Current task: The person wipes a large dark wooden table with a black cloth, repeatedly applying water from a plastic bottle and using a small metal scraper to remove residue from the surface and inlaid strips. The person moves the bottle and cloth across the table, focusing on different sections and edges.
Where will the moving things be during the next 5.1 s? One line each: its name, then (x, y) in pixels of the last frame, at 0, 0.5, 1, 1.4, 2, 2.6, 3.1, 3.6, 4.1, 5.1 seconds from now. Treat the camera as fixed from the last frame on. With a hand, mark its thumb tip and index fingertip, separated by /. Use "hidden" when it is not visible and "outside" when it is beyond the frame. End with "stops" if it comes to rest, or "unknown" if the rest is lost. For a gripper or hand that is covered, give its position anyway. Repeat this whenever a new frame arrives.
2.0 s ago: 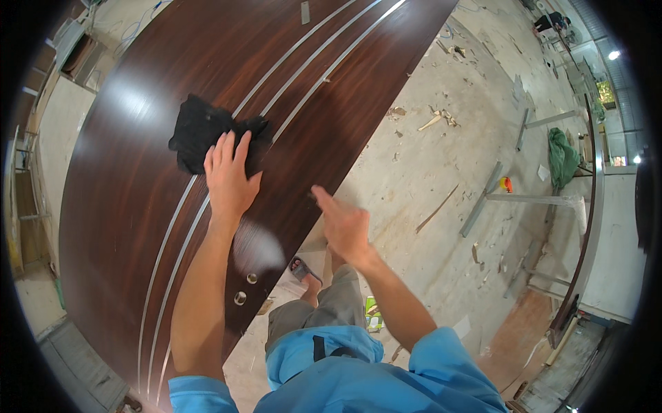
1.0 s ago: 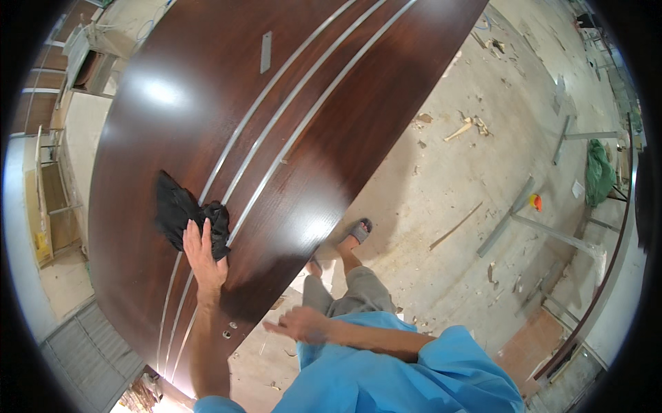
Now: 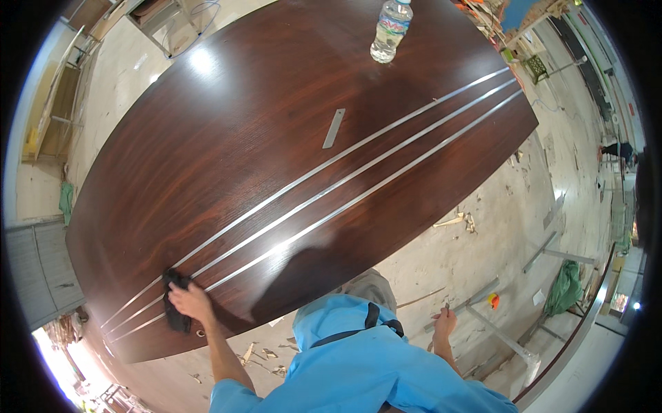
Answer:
black cloth: (177, 299) (442, 156) (438, 202) (396, 130) (427, 146) (430, 115) (531, 97) (474, 115) (541, 107) (476, 147)
clear plastic water bottle: (391, 31) (391, 31) (391, 31) (391, 31) (391, 31) (367, 33) (383, 60) (414, 85) (473, 87) (491, 82)
small metal scraper blade: (447, 306) hidden hidden hidden (437, 187) hidden hidden hidden hidden (519, 102)
left hand: (195, 283)/(174, 279) (452, 206)/(455, 176) (444, 216)/(417, 191) (387, 185)/(369, 170) (341, 105)/(316, 91) (396, 35)/(357, 26) (399, 62)/(380, 52) (423, 90)/(403, 76) (470, 92)/(455, 85) (471, 145)/(461, 129)
right hand: (445, 307)/(439, 311) (508, 221)/(501, 222) (433, 187)/(424, 183) (400, 165)/(394, 148) (447, 169)/(447, 168) (428, 130)/(431, 126) (521, 94)/(525, 94) (481, 133)/(483, 132) (539, 114)/(540, 111) (523, 108)/(523, 105)

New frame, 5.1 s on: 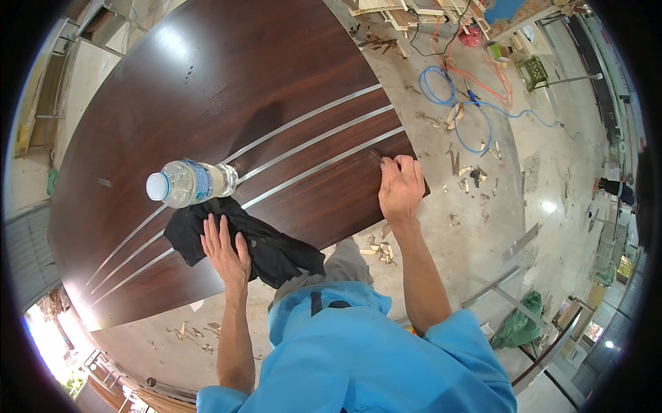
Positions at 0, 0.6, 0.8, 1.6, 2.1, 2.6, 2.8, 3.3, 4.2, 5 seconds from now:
black cloth: (246, 237) (243, 241) (242, 242) (301, 200) (316, 216) (331, 138) (306, 122) outside outside (230, 21)
small metal scraper blade: (375, 156) (374, 165) (367, 168) (448, 201) (500, 147) (477, 85) (465, 60) (427, 4) outside outside
right hand: (384, 166)/(387, 162) (377, 178)/(376, 176) (377, 178)/(376, 176) (445, 214)/(447, 210) (499, 154)/(498, 154) (481, 86)/(479, 90) (474, 72)/(474, 79) (429, 8)/(423, 11) outside outside

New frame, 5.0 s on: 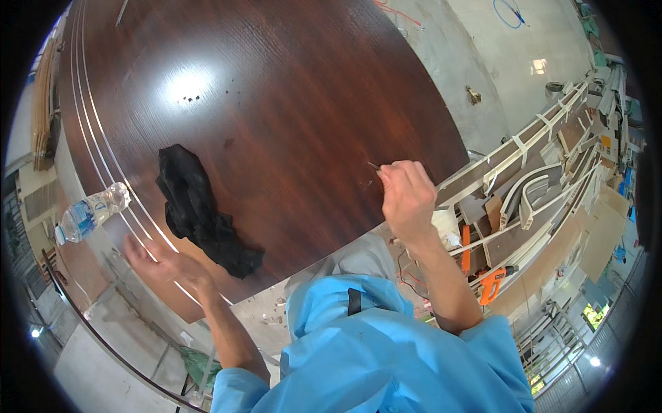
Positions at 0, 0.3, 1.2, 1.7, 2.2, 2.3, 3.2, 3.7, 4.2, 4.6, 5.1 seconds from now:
black cloth: (199, 212) (199, 212) (199, 212) (199, 212) (199, 212) (199, 212) (244, 244) (322, 103) (390, 54) (395, 137) (496, 121)
clear plastic water bottle: (92, 213) (92, 213) (266, 229) (321, 227) (210, 123) (189, 70) (196, 25) stops
small metal scraper blade: (374, 166) (356, 189) (417, 165) (411, 168) (352, 184) (364, 177) (494, 190) (521, 216) (521, 214) (519, 187) (488, 29)
left hand: (147, 236)/(127, 237) (102, 224)/(93, 240) (269, 262)/(239, 220) (305, 263)/(285, 219) (257, 162)/(211, 108) (242, 93)/(199, 57) (287, 252)/(273, 215) (352, 99)/(339, 110) (398, 99)/(414, 71) (371, 167)/(389, 138) (482, 161)/(485, 145)
right hand: (377, 183)/(376, 181) (372, 190)/(374, 190) (416, 175)/(421, 175) (412, 179)/(417, 177) (373, 188)/(375, 189) (370, 187)/(374, 190) (482, 193)/(481, 194) (515, 217)/(510, 218) (518, 218)/(513, 214) (519, 190)/(514, 188) (497, 40)/(484, 30)

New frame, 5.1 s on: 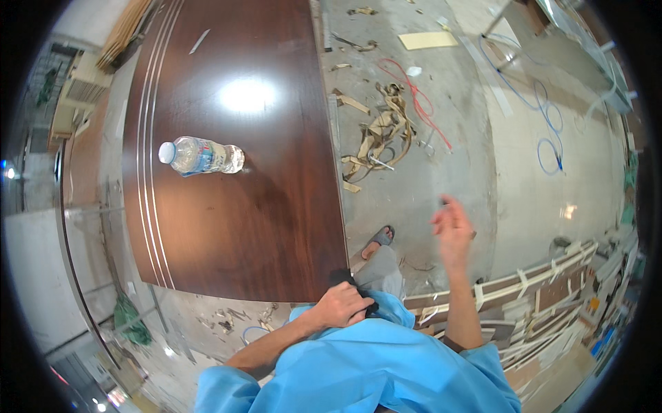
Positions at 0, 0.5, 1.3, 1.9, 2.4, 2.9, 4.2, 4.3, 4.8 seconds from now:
black cloth: (350, 289) (285, 195) (265, 195) (252, 249) (254, 255) (256, 255) (250, 247) (249, 246) (324, 262)
left hand: (360, 304)/(369, 295) (280, 198)/(265, 185) (248, 202)/(231, 198) (231, 239)/(215, 236) (230, 238)/(216, 234) (230, 237)/(215, 233) (230, 240)/(215, 236) (231, 240)/(215, 236) (336, 256)/(303, 246)
right hand: (442, 216)/(437, 202) (345, 193)/(325, 184) (353, 221)/(332, 216) (361, 250)/(338, 250) (359, 239)/(335, 233) (361, 265)/(336, 258) (351, 221)/(328, 216) (360, 276)/(334, 274) (338, 119)/(317, 112)

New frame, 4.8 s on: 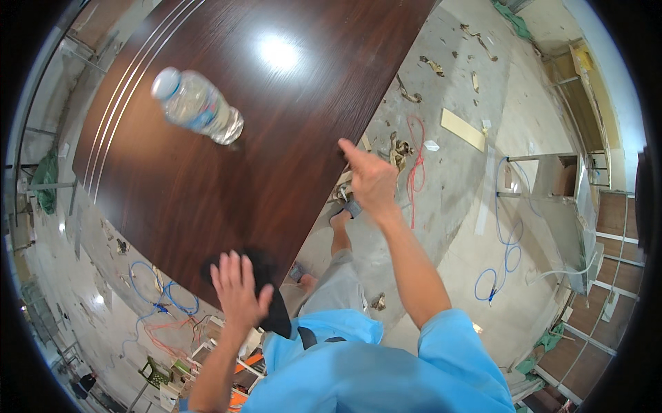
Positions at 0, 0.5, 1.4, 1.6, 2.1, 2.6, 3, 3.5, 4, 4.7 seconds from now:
black cloth: (253, 287) (311, 165) (308, 65) (309, 66) (307, 62) (308, 59) (306, 59) (320, 63) (267, 343) (241, 246)
small metal scraper blade: hidden hidden hidden hidden hidden hidden hidden hidden (418, 190) (420, 131)
left hand: (265, 281)/(241, 255) (312, 169)/(306, 138) (301, 61)/(290, 38) (301, 62)/(289, 40) (301, 63)/(291, 38) (305, 59)/(294, 35) (307, 54)/(295, 33) (334, 58)/(323, 34) (266, 348)/(265, 333) (253, 245)/(233, 224)
right hand: (355, 163)/(342, 143) (410, 56)/(401, 42) (430, 19)/(423, 9) (411, 66)/(397, 46) (437, 13)/(429, 3) (415, 61)/(403, 46) (413, 70)/(407, 52) (342, 248)/(336, 243) (420, 195)/(416, 189) (347, 157)/(345, 153)

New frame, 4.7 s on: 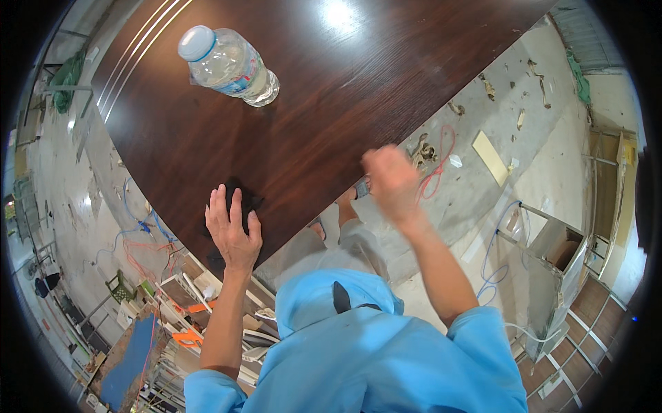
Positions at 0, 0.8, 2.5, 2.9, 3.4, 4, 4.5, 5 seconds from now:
black cloth: (238, 212) (368, 151) (394, 74) (410, 60) (385, 91) (390, 94) (398, 64) (336, 3)
clear plastic water bottle: (230, 66) (230, 66) (262, 105) (298, 122) (298, 122) (295, 125) (289, 125) (175, 160)
small metal scraper blade: (453, 159) (480, 84) hidden hidden hidden hidden hidden hidden
left hand: (250, 214)/(236, 189) (407, 159)/(411, 127) (272, 138)/(242, 85) (293, 157)/(278, 118) (290, 159)/(273, 118) (290, 159)/(275, 121) (285, 160)/(270, 118) (200, 166)/(160, 143)
right hand: (372, 162)/(372, 158) (478, 95)/(480, 94) (399, 51)/(409, 38) (404, 48)/(418, 40) (361, 86)/(363, 69) (342, 92)/(358, 75) (374, 46)/(388, 40) (314, 12)/outside

